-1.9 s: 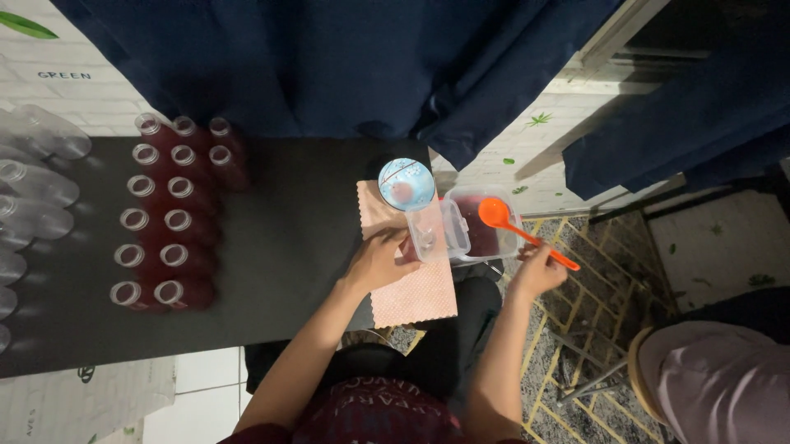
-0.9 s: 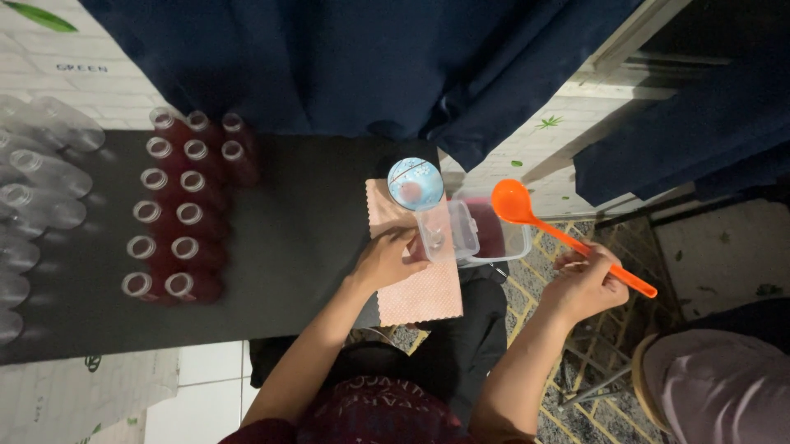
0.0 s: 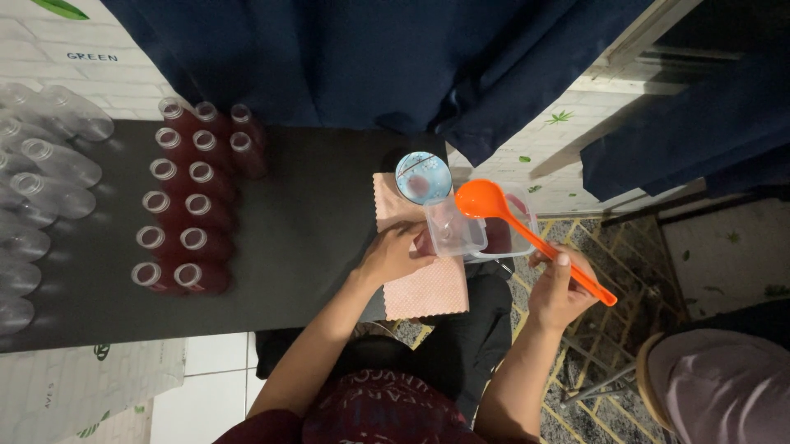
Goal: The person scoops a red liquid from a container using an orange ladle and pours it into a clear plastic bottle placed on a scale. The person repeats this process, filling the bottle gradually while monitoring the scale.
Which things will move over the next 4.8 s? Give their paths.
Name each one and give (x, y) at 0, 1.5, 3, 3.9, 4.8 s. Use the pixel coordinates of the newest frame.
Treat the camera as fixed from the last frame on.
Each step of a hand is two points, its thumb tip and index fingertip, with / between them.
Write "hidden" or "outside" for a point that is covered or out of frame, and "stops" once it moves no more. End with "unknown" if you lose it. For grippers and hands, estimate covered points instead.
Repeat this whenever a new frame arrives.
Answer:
orange plastic ladle: (525, 233) (501, 209) (498, 211) (500, 210) (516, 229)
left hand: (433, 261)/(429, 228) (433, 256)/(426, 226) (427, 246)/(422, 211) stops
right hand: (560, 254)/(554, 248) (491, 207)/(491, 212) (491, 213)/(494, 214) (508, 211)/(505, 220) (539, 239)/(531, 236)

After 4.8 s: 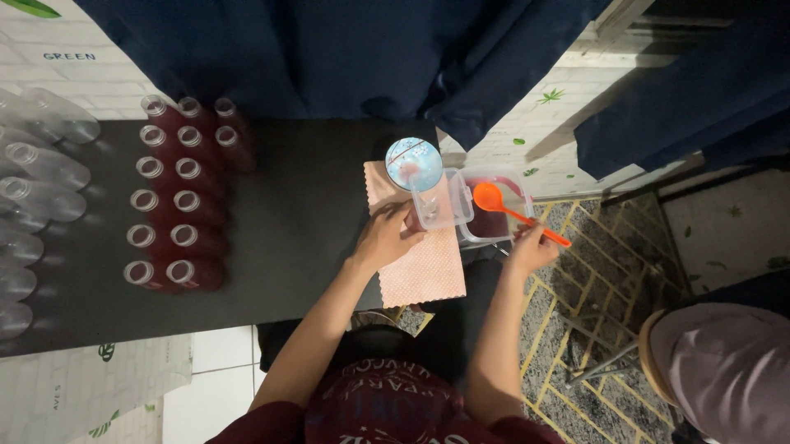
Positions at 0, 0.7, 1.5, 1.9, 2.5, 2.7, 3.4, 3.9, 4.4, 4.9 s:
orange plastic ladle: (513, 215) (558, 216) (518, 209) (513, 209) (515, 208) (514, 208) (532, 205) (525, 201) (494, 200) (495, 202)
right hand: (537, 224)/(529, 222) (586, 227)/(581, 231) (551, 218)/(542, 218) (546, 219)/(537, 214) (546, 225)/(542, 220) (544, 227)/(542, 220) (564, 222)/(556, 220) (544, 200)/(541, 202) (492, 201)/(491, 203) (488, 209)/(497, 213)

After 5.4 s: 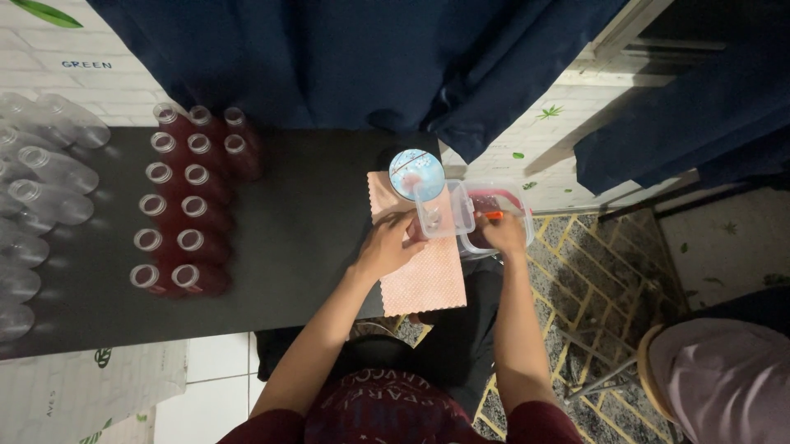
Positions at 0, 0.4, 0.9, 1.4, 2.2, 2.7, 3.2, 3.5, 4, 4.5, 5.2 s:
orange plastic ladle: (492, 215) (501, 209) (493, 213) (507, 209) (504, 209) (515, 217) (525, 237) (546, 232) (563, 227) (542, 223) (513, 214)
right hand: (478, 218)/(480, 221) (496, 213)/(500, 221) (481, 217)/(482, 224) (503, 211)/(505, 220) (522, 211)/(515, 218) (537, 225)/(528, 226) (545, 247)/(540, 244) (568, 240)/(563, 240) (589, 238)/(583, 237) (575, 238)/(568, 233) (543, 230)/(537, 223)

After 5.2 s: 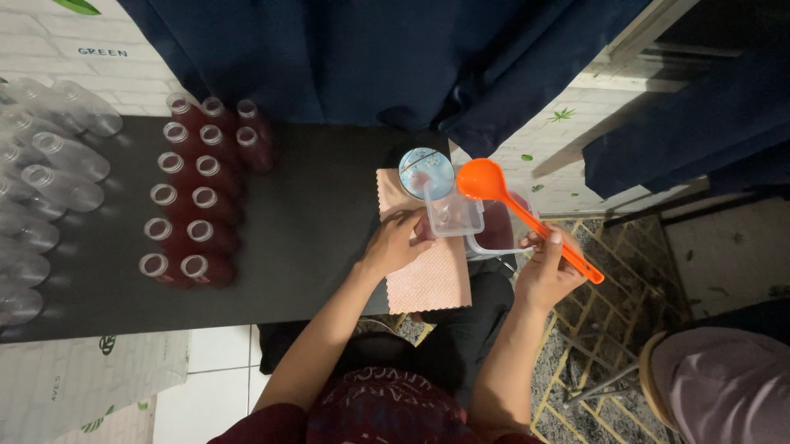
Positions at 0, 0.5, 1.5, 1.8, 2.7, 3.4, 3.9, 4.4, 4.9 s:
orange plastic ladle: (523, 215) (520, 214) (515, 210) (507, 215) (507, 214) (511, 213) (509, 210) (518, 209) (522, 227)
right hand: (553, 231)/(547, 224) (552, 238)/(548, 228) (520, 208)/(519, 211) (497, 213)/(500, 214) (498, 214)/(501, 212) (504, 215)/(509, 224) (521, 211)/(519, 216) (537, 211)/(529, 218) (543, 237)/(531, 243)

